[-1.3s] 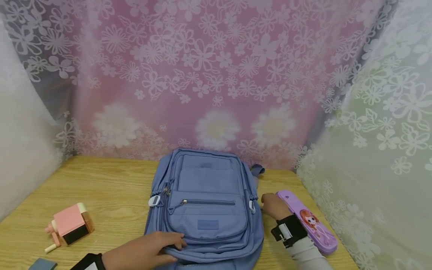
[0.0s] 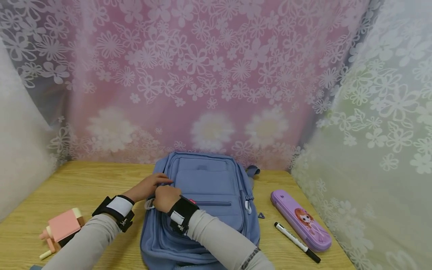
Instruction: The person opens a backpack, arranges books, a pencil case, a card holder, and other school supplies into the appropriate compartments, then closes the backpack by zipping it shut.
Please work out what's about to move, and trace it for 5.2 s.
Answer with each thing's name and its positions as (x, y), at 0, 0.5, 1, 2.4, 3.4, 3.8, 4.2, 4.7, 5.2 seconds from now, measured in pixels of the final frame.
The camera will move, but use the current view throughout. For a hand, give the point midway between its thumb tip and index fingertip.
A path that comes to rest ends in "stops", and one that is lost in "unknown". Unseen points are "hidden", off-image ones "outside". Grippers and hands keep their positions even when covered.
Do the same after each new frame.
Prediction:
left hand: (170, 183) (175, 184) (178, 190) unknown
right hand: (162, 204) (156, 225) (165, 246) (255, 251) (255, 247) (262, 236) (267, 213) (258, 198) (262, 198)

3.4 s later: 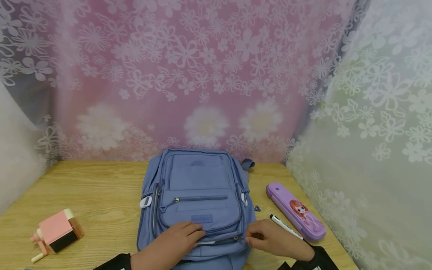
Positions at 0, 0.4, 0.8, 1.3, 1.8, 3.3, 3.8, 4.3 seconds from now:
pink crank pencil sharpener: (59, 232) (59, 232) (59, 232) (59, 232) (59, 232) (59, 232) (64, 231) (68, 230)
left hand: (205, 241) (201, 232) (200, 230) (202, 226) (201, 219) (101, 192) unknown
right hand: (250, 242) (257, 230) (262, 207) (253, 192) (257, 193) (214, 175) stops

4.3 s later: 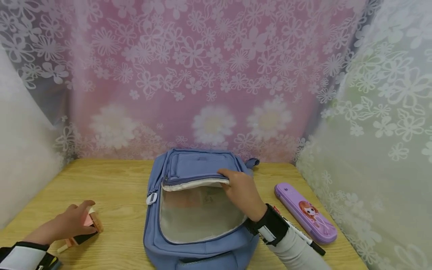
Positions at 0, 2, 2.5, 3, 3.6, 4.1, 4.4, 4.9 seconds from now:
purple pencil case: (306, 212) (306, 212) (306, 212) (306, 212) (306, 212) (300, 210) (297, 205) (256, 205)
left hand: (101, 215) (211, 177) (236, 184) (212, 211) (185, 182) (186, 183) (186, 178) (192, 169)
right hand: (221, 178) (221, 177) (223, 173) (221, 179) (239, 189) (304, 213) (305, 207) (278, 212)

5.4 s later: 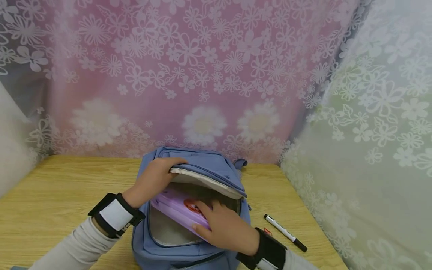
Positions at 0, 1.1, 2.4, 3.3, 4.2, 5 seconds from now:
purple pencil case: (184, 211) (172, 197) hidden hidden hidden hidden
left hand: (188, 168) (184, 175) (173, 211) (174, 205) (202, 242) (185, 250)
right hand: (196, 215) (175, 197) (248, 211) (206, 252) (195, 245) (206, 231)

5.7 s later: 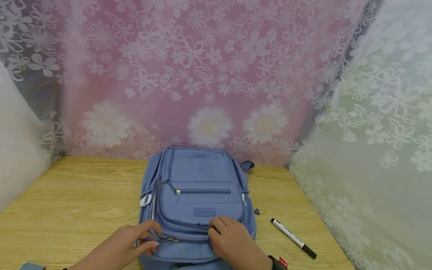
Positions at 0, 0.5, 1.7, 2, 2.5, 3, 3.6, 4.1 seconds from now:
left hand: (163, 243) (143, 213) (159, 178) (163, 185) (157, 197) (167, 235) (198, 245) (187, 245)
right hand: (216, 235) (217, 238) (211, 239) (201, 205) (185, 186) (184, 187) (189, 194) (195, 245)

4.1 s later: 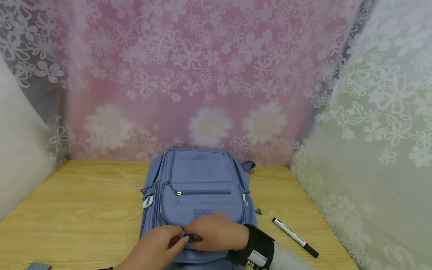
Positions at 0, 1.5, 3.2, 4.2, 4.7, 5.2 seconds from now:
black and white marker: (295, 237) (295, 237) (291, 231) (187, 194) hidden hidden
left hand: (189, 244) (184, 222) (183, 217) (191, 166) (190, 169) (187, 164)
right hand: (196, 244) (248, 222) (295, 235) (198, 194) unknown

